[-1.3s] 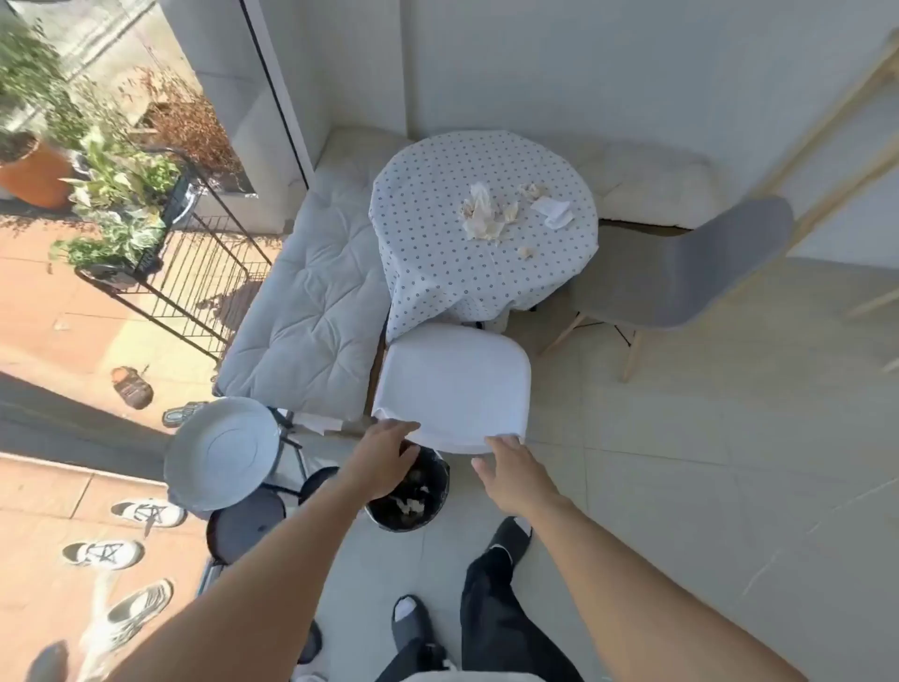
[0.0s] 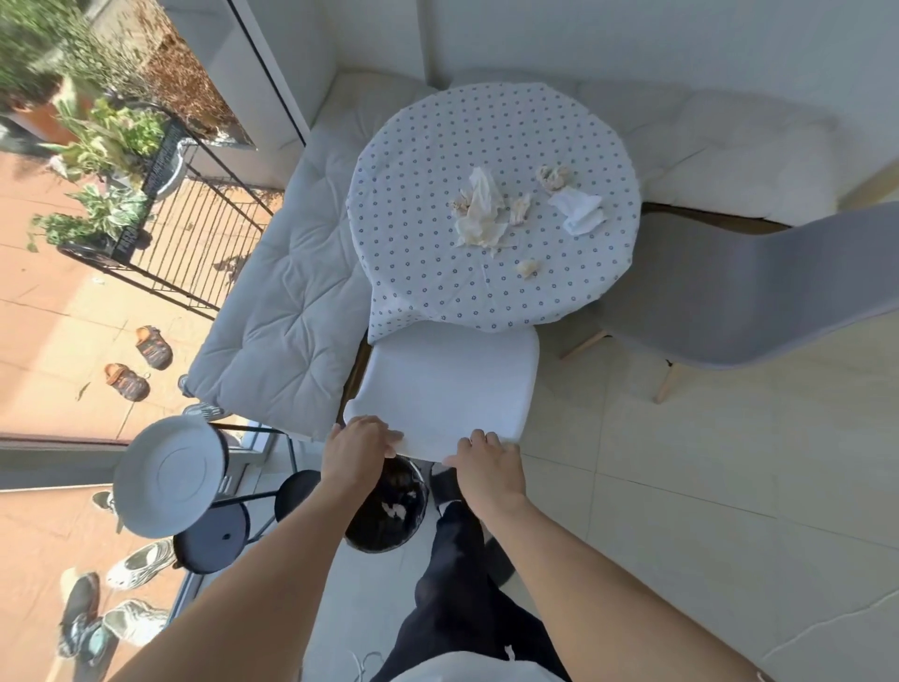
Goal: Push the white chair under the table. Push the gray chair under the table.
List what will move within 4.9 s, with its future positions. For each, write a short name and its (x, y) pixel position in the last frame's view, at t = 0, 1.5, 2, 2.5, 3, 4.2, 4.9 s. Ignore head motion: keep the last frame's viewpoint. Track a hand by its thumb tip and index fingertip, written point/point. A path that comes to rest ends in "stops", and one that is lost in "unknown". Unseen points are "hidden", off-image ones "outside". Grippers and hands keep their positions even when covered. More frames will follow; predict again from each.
white chair: (444, 394) (663, 273) stops
gray chair: (737, 288) (737, 288) (737, 288) (737, 288) (737, 288) (763, 262) (749, 252)
left hand: (373, 439)/(397, 429) (513, 334)/(503, 340) (733, 328)/(711, 345) outside/(892, 292) outside outside (886, 284)/(860, 271)
right hand: (455, 453)/(471, 449) (651, 420)/(668, 405) outside outside outside outside outside

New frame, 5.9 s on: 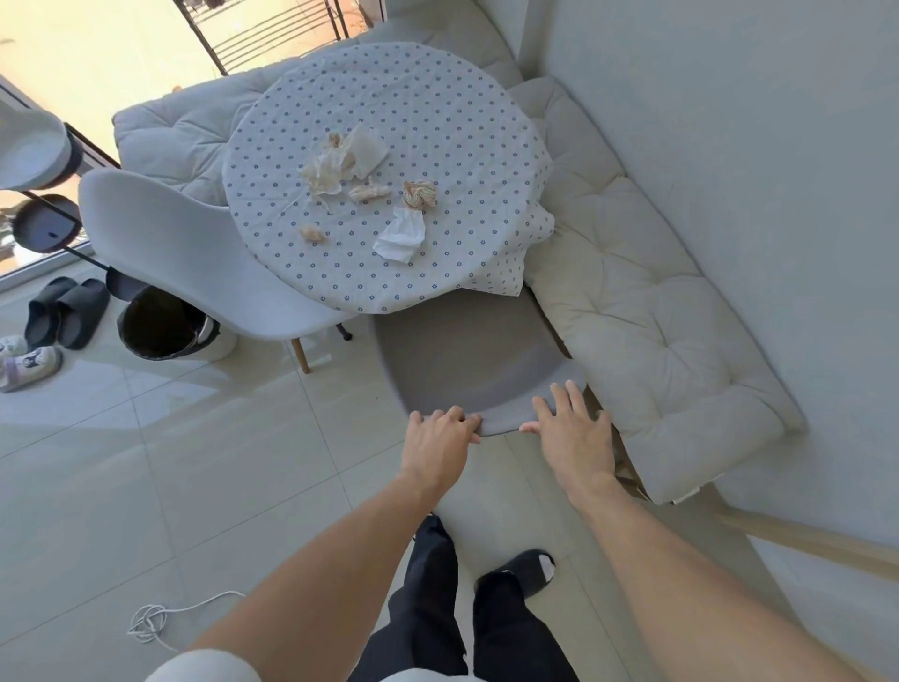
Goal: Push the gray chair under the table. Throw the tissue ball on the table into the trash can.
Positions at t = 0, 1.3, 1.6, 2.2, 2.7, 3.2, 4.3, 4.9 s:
gray chair: (475, 363) (448, 339) (448, 342) (496, 375) stops
left hand: (464, 427)/(474, 419) (411, 377)/(417, 371) (412, 383)/(412, 372) (276, 344)/(287, 334) (151, 273)/(167, 262) (132, 216)/(155, 213) (306, 153)/(308, 123) (307, 241)/(332, 198)
right hand: (527, 426)/(548, 409) (473, 381)/(486, 367) (472, 383)/(491, 372) (386, 312)/(408, 302) (309, 227)/(333, 220) (283, 209)/(315, 199) (359, 183)/(411, 157) (381, 248)/(386, 194)

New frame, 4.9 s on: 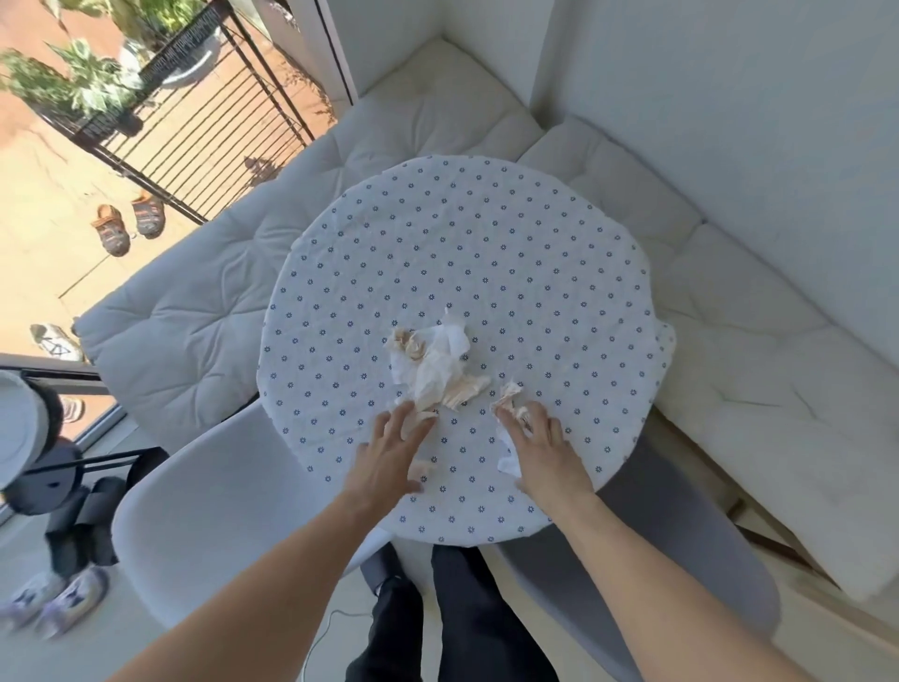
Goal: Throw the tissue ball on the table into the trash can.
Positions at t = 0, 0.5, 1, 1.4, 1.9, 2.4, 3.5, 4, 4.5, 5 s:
crumpled cream tissue bunch: (427, 374) (405, 373) (410, 360) (394, 381) (273, 456) (42, 575) (39, 580) (166, 552) (235, 522) (251, 509)
white and brown tissue bunch: (511, 422) (513, 426) (512, 417) (506, 419) (429, 456) (222, 508) (130, 591) (213, 571) (256, 528) (263, 508)
left hand: (424, 494)/(429, 420) (398, 422)/(409, 395) (410, 375)/(420, 342) (396, 397)/(402, 379) (233, 527)/(244, 503) outside outside (64, 596)/(73, 584) (168, 557)/(174, 529) (76, 573)/(95, 561)
right hand: (521, 476)/(503, 404) (539, 444)/(509, 406) (544, 433)/(515, 398) (538, 440)/(517, 397) (426, 525)/(408, 469) (128, 644)/(125, 598) outside (128, 600)/(143, 593) (199, 555)/(215, 542) (125, 579)/(147, 562)

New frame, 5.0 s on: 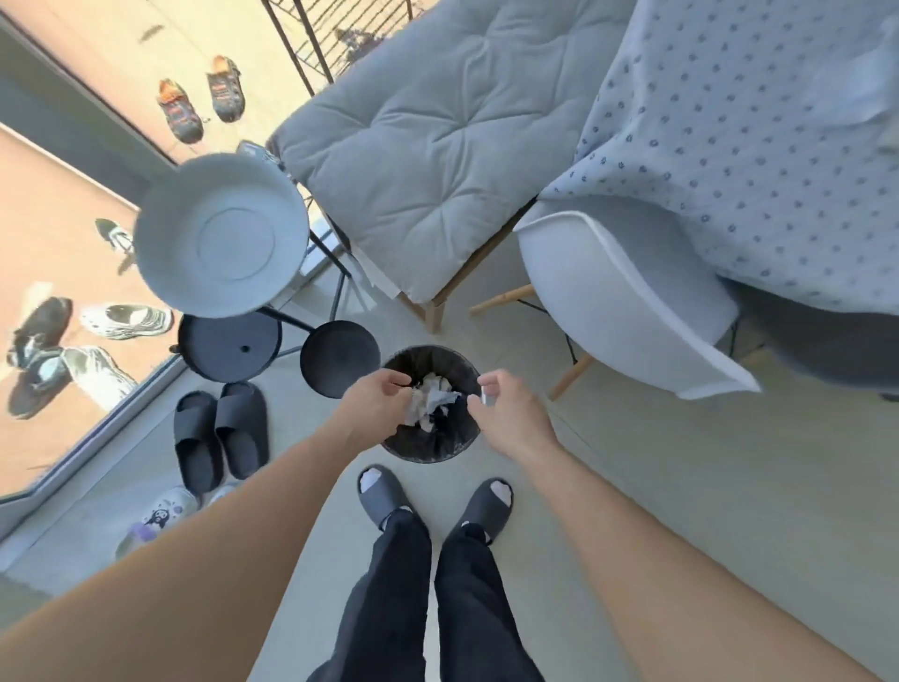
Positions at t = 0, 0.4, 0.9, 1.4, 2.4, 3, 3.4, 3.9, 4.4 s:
flat white tissue: (850, 87) (850, 87) (850, 87) (850, 87) (868, 96) (829, 129) (854, 80) (559, 261) (414, 394)
small twisted tissue wad: (891, 134) (891, 134) (891, 134) (891, 134) (891, 134) outside outside (734, 369) (452, 453)
left hand: (405, 391)/(409, 385) (409, 421)/(425, 404) (540, 275)/(551, 272) (802, 136)/(776, 147) (897, 100)/outside (860, 93)/(864, 95) outside (558, 262)/(550, 261) (392, 390)/(391, 395)
right hand: (473, 394)/(480, 381) (505, 420)/(510, 387) outside/(881, 328) outside outside outside outside (769, 395)/(778, 398) (462, 456)/(461, 464)

